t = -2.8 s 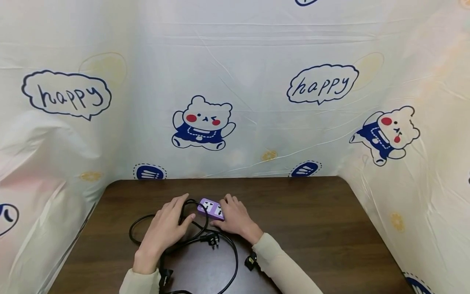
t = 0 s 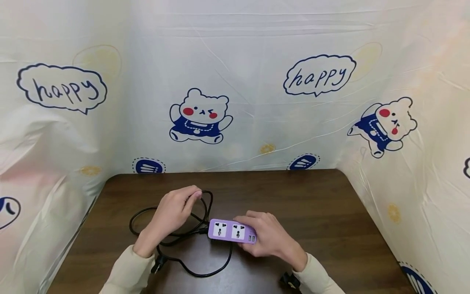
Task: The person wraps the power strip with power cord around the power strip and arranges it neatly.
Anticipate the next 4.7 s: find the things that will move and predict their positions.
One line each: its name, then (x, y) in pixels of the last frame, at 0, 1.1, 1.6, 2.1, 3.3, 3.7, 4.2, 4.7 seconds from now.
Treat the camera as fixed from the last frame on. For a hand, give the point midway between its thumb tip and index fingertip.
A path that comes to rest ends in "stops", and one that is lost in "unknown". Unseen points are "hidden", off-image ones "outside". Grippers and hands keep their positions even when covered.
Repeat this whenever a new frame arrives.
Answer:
purple power strip with black cord: (233, 231) (233, 225) (238, 215) (240, 216) (239, 220) stops
left hand: (193, 197) (224, 220) (222, 235) (222, 240) (205, 228) (204, 220) (203, 216) (200, 211)
right hand: (230, 234) (226, 231) (231, 225) (233, 225) (232, 227) stops

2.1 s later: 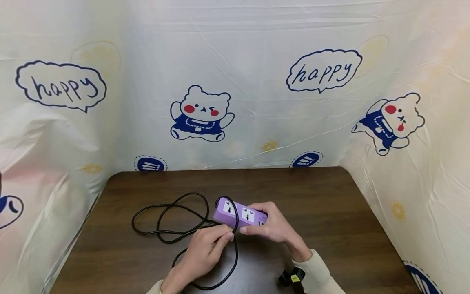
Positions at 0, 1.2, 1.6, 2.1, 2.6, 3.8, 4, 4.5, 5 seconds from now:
purple power strip with black cord: (242, 215) (241, 219) (242, 219) (243, 220) (242, 221) (235, 228) (237, 223) (240, 209) (246, 204)
left hand: (224, 240) (206, 227) (206, 218) (205, 215) (202, 209) (211, 208) (214, 210) (216, 211) (216, 217)
right hand: (235, 224) (234, 226) (235, 226) (236, 227) (235, 229) (228, 235) (229, 231) (232, 218) (237, 211)

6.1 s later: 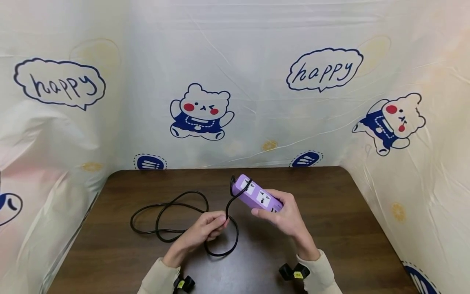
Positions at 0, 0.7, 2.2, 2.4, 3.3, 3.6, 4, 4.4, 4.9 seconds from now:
purple power strip with black cord: (258, 196) (249, 207) (234, 234) (233, 235) (237, 219) (238, 215) (239, 211) (243, 204) (255, 197)
left hand: (217, 226) (212, 220) (211, 216) (209, 216) (214, 214) (214, 216) (215, 217) (218, 220) (220, 223)
right hand: (249, 204) (241, 216) (228, 244) (228, 244) (234, 227) (233, 222) (234, 216) (238, 212) (246, 204)

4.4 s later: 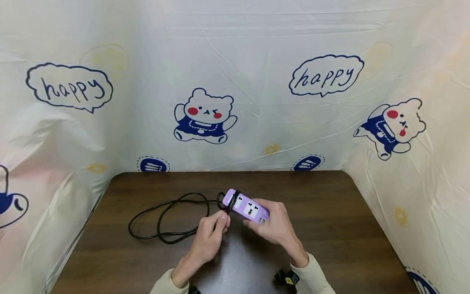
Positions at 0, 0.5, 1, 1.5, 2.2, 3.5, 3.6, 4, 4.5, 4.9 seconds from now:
purple power strip with black cord: (246, 207) (257, 200) (258, 200) (265, 202) (266, 203) (251, 222) (251, 224) (245, 231) (244, 231) (239, 232)
left hand: (221, 222) (223, 225) (223, 228) (217, 228) (217, 229) (212, 221) (212, 218) (220, 216) stops
right hand: (240, 214) (249, 207) (250, 209) (256, 207) (258, 210) (244, 232) (243, 233) (239, 240) (238, 241) (234, 241)

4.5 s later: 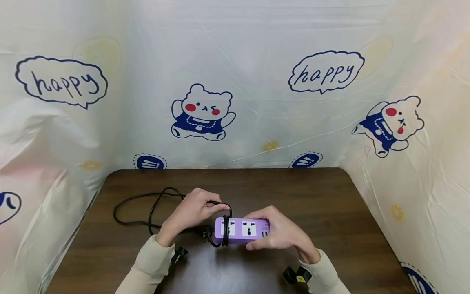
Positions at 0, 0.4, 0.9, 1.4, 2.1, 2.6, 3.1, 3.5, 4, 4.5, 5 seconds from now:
purple power strip with black cord: (242, 229) (238, 230) (236, 225) (239, 212) (251, 193) (254, 191) (254, 190) (253, 194) (248, 200) (243, 203) (242, 206)
left hand: (216, 212) (216, 213) (218, 215) (219, 211) (209, 213) (208, 217) (209, 218) (211, 221) (215, 224) stops
right hand: (236, 239) (232, 239) (232, 232) (234, 217) (245, 200) (247, 197) (247, 198) (244, 203) (241, 208) (235, 212) (234, 218)

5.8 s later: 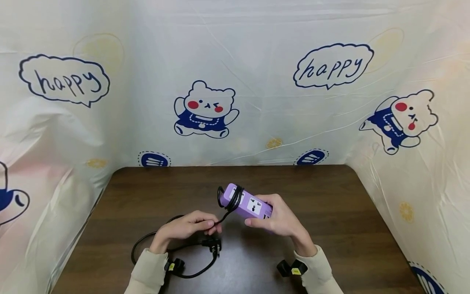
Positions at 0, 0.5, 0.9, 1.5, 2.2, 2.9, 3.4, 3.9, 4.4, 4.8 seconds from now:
purple power strip with black cord: (248, 203) (248, 203) (246, 204) (239, 211) (240, 214) (239, 219) (238, 218) (234, 218) (232, 219) (235, 211)
left hand: (209, 229) (209, 226) (215, 215) (211, 212) (217, 196) (222, 194) (221, 196) (222, 194) (224, 199) (222, 203)
right hand: (239, 215) (239, 214) (237, 215) (232, 225) (232, 227) (234, 228) (236, 222) (234, 222) (232, 223) (235, 214)

